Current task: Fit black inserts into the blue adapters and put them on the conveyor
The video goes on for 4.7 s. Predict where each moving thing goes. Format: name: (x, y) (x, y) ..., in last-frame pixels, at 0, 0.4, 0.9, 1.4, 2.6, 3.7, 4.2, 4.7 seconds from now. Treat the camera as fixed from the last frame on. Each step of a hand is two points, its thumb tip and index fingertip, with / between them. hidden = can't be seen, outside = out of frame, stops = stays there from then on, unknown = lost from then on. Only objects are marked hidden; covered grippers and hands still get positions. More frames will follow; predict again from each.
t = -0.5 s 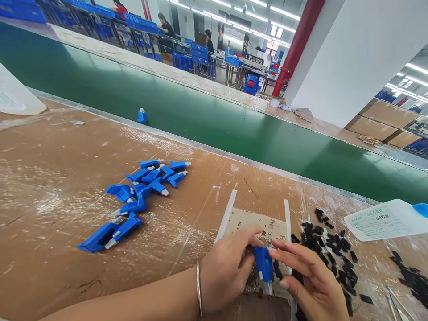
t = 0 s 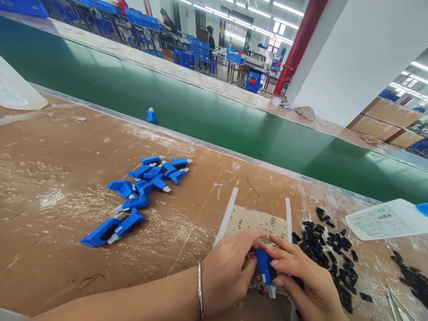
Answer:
blue adapter: (265, 267) (261, 271) (246, 220) hidden (161, 181) stops
blue adapter: (151, 116) (151, 116) (151, 116) (151, 116) (151, 116) (207, 130) (223, 131) hidden
black insert: hidden hidden hidden (305, 236) (271, 251) (291, 239) (301, 230) (308, 236)
left hand: (248, 253)/(268, 238) (246, 254)/(261, 242) (229, 214)/(251, 213) (188, 174)/(190, 177) (208, 179)/(208, 174) (214, 147)/(206, 133) (225, 133)/(222, 134) (262, 218)/(262, 212)
right hand: (280, 278)/(271, 270) (277, 301)/(261, 268) (308, 230)/(302, 219) (309, 238)/(298, 234) (278, 255)/(270, 232) (295, 242)/(294, 216) (313, 237)/(302, 213) (318, 241)/(305, 214)

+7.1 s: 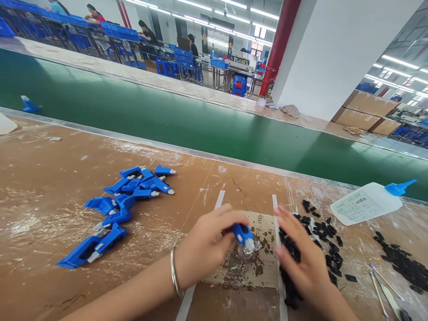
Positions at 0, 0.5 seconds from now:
left hand: (230, 228)/(248, 223) (207, 194)/(210, 184)
right hand: (281, 248)/(275, 222) (289, 237)/(278, 237)

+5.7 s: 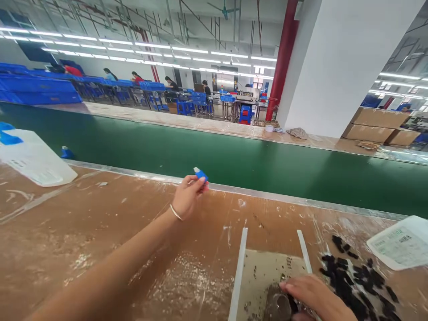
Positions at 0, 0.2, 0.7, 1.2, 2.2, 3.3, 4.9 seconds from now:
blue adapter: (201, 176) (248, 253) (255, 305) outside outside outside (240, 255)
black insert: hidden (299, 300) (294, 304) (293, 306) outside outside hidden
left hand: (204, 178)/(200, 180) (252, 261)/(242, 239) (251, 299)/(258, 285) (249, 313)/(268, 309) outside outside (254, 254)/(241, 276)

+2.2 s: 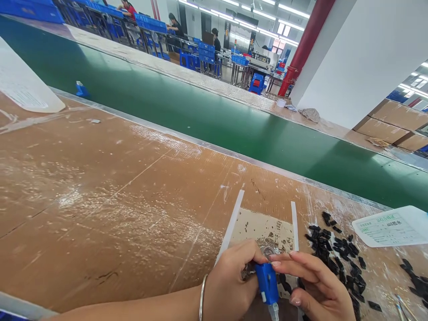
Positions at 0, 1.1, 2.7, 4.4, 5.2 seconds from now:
blue adapter: (267, 284) (275, 275) (245, 212) (204, 188) hidden
black insert: (284, 282) (300, 277) hidden hidden hidden
left hand: (261, 269)/(264, 277) (277, 279)/(284, 292) (247, 211)/(231, 227) (215, 188)/(213, 192) (215, 195)/(214, 190)
right hand: (297, 303)/(293, 256) (308, 291)/(310, 256) (314, 231)/(305, 225) (309, 233)/(299, 233) (279, 267)/(271, 247)

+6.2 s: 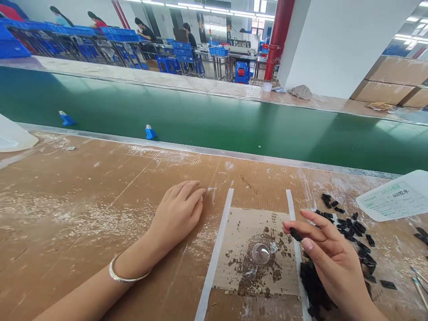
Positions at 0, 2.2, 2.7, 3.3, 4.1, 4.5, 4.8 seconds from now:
blue adapter: (150, 133) outside (244, 302) (196, 190) (149, 171) (161, 176) (187, 196)
left hand: (198, 198)/(205, 193) outside/(264, 312) (246, 312)/(261, 303) (209, 182)/(208, 189) (159, 167)/(150, 159) (171, 172)/(166, 173) (199, 195)/(196, 194)

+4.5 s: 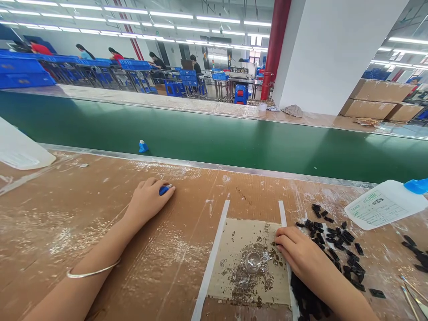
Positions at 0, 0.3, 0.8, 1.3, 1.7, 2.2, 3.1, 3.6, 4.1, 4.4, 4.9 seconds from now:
blue adapter: (164, 190) (187, 208) (185, 220) (179, 214) (181, 215) (170, 217) (147, 221) stops
blue adapter: (142, 147) (142, 147) (142, 147) (142, 147) (142, 147) (142, 147) (142, 147) (188, 151) (211, 224) hidden hidden
black insert: hidden (282, 239) (286, 247) (283, 246) (263, 258) (262, 261) (262, 261) (266, 253) (284, 257) (273, 266) (263, 267)
left hand: (173, 187)/(169, 187) (198, 208)/(195, 207) (196, 218)/(188, 224) (189, 210)/(186, 213) (193, 212)/(195, 210) (197, 212)/(200, 213) (196, 203)/(196, 192) (204, 157)/(200, 152) (250, 222)/(246, 194) (257, 280)/(254, 251) (257, 285)/(256, 259)
right hand: (282, 244)/(275, 248) (286, 242)/(279, 250) (291, 246)/(282, 250) (287, 250)/(275, 243) (271, 266)/(258, 250) (270, 268)/(256, 252) (271, 263)/(256, 249) (275, 257)/(263, 242) (292, 266)/(288, 235) (283, 276)/(279, 242) (274, 273)/(260, 260)

